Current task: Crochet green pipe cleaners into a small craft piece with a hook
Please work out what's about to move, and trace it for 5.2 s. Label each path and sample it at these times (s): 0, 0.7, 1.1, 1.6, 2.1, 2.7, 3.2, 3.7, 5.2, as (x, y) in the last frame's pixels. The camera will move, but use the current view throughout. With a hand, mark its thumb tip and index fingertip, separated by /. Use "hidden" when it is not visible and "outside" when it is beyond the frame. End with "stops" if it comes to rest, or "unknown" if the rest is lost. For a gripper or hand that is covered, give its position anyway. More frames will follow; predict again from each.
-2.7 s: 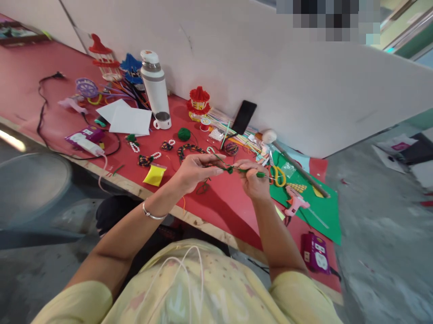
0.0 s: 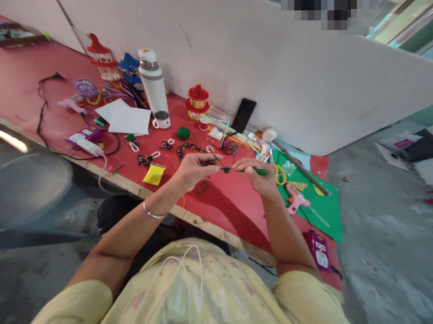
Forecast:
green-handled crochet hook: (258, 171) (259, 171) (259, 170) (259, 170) (257, 172) (254, 175) (239, 185) (245, 185) (245, 178)
small green crochet piece: (226, 170) (228, 169) (228, 169) (226, 168) (224, 171) (223, 169) (220, 163) stops
left hand: (225, 170)/(224, 159) (227, 170)/(226, 159) (225, 170)/(224, 159) (225, 171)/(224, 157) (223, 170)/(224, 159) (220, 169)/(220, 157) (222, 164)/(219, 154) (217, 168)/(217, 156) (222, 166)/(218, 152)
right hand: (244, 168)/(239, 169) (245, 166)/(238, 168) (245, 166)/(238, 168) (245, 167)/(238, 168) (241, 169)/(236, 172) (237, 170)/(232, 171) (224, 178)/(221, 172) (220, 185)/(219, 174) (231, 176)/(225, 167)

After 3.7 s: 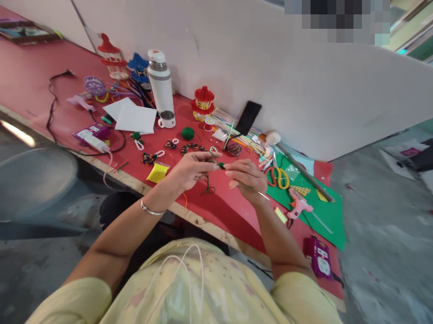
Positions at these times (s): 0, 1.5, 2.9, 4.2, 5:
green-handled crochet hook: (249, 187) (250, 181) (249, 184) (260, 192) (251, 190)
left hand: (222, 169)/(222, 158) (227, 167)/(224, 153) (221, 166)/(223, 157) (227, 167)/(227, 157) (230, 164)/(226, 149)
right hand: (224, 186)/(224, 175) (236, 177)/(230, 169) (233, 184)/(229, 170) (233, 188)/(234, 178) (228, 182)/(230, 171)

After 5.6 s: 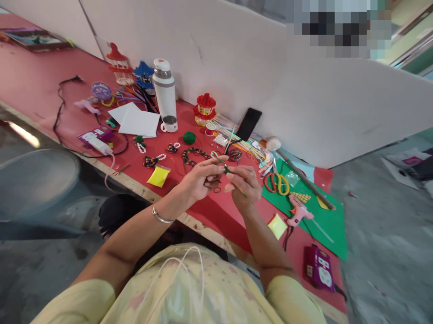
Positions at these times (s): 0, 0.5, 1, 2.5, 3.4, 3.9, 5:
green-handled crochet hook: (242, 193) (251, 196) (253, 201) (267, 199) (264, 203) (257, 185) (256, 186)
small green crochet piece: (226, 169) (222, 172) (221, 174) (223, 183) (220, 186) (230, 179) (231, 172)
left hand: (225, 170)/(227, 159) (222, 172)/(226, 159) (221, 173)/(227, 159) (225, 185)/(232, 160) (218, 188)/(236, 171) (231, 181)/(235, 158) (235, 176)/(227, 148)
right hand: (221, 185)/(226, 175) (226, 189)/(230, 178) (229, 192)/(231, 184) (242, 200)/(238, 191) (240, 205)/(235, 198) (247, 179)/(237, 176) (235, 182)/(235, 171)

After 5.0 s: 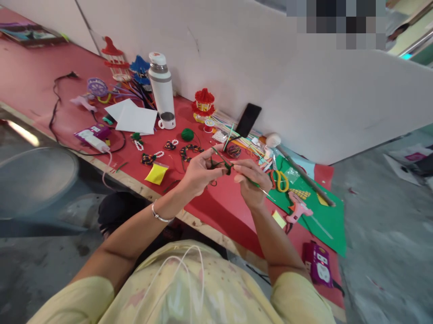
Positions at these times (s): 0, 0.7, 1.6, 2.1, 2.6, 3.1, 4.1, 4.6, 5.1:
green-handled crochet hook: (253, 183) (257, 162) (264, 156) stops
small green crochet piece: (228, 168) (231, 153) (234, 147) (234, 148) (234, 147) (235, 148) (230, 147) stops
left hand: (233, 173)/(224, 144) (238, 154)/(221, 129) (238, 144)/(222, 124) (238, 144)/(223, 126) (234, 144)/(222, 128) (237, 148)/(224, 128) (230, 148)/(221, 130) (229, 144)/(221, 133) (228, 144)/(223, 136)
right hand: (232, 179)/(232, 167) (242, 156)/(240, 151) (254, 149)/(246, 148) (253, 150)/(245, 149) (253, 150)/(246, 150) (255, 147)/(246, 150) (247, 152)/(246, 152) (251, 152)/(249, 151) (253, 149)/(246, 152)

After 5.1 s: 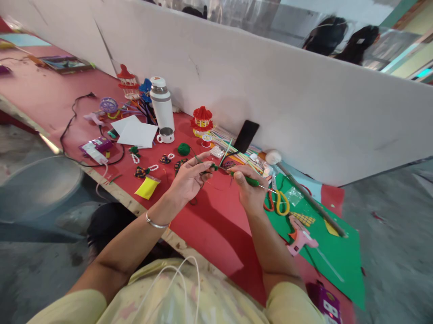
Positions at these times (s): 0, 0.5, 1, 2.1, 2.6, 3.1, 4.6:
small green crochet piece: (214, 167) (216, 169) (218, 173) (217, 168) (220, 172) (220, 173) (217, 169)
left hand: (212, 163)/(210, 154) (215, 166)/(211, 155) (219, 172)/(216, 159) (215, 168)/(212, 154) (220, 172)/(216, 158) (219, 173)/(215, 160) (214, 171)/(194, 141)
right hand: (234, 171)/(230, 173) (231, 172)/(228, 172) (234, 172)/(230, 170) (236, 169)/(231, 174) (233, 173)/(230, 171) (236, 172)/(230, 170) (244, 167)/(235, 175)

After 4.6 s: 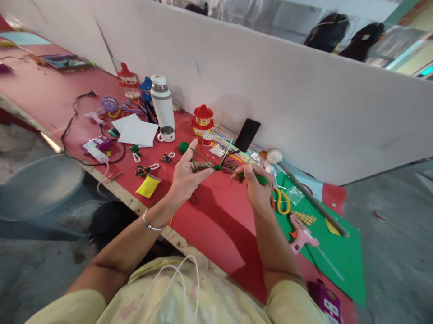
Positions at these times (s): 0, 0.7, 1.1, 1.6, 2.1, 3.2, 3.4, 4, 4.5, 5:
green-handled crochet hook: (257, 178) (245, 178) (246, 177) (249, 179) (250, 181) (249, 181) (249, 181) (239, 181) (244, 176) (243, 180)
left hand: (215, 170)/(195, 140) (215, 163)/(197, 138) (209, 158)/(185, 136) (219, 166)/(197, 141) (215, 164)/(198, 140) (216, 163)/(204, 141) (218, 164)/(207, 142) (219, 172)/(200, 139) (194, 156)/(203, 136) (226, 168)/(209, 136)
right hand: (246, 166)/(236, 174) (227, 171)/(232, 169) (228, 170)/(234, 169) (240, 168)/(230, 165) (245, 170)/(233, 170) (242, 169)/(230, 171) (239, 169)/(228, 171) (222, 174)/(223, 171) (227, 170)/(227, 166) (226, 172)/(226, 170)

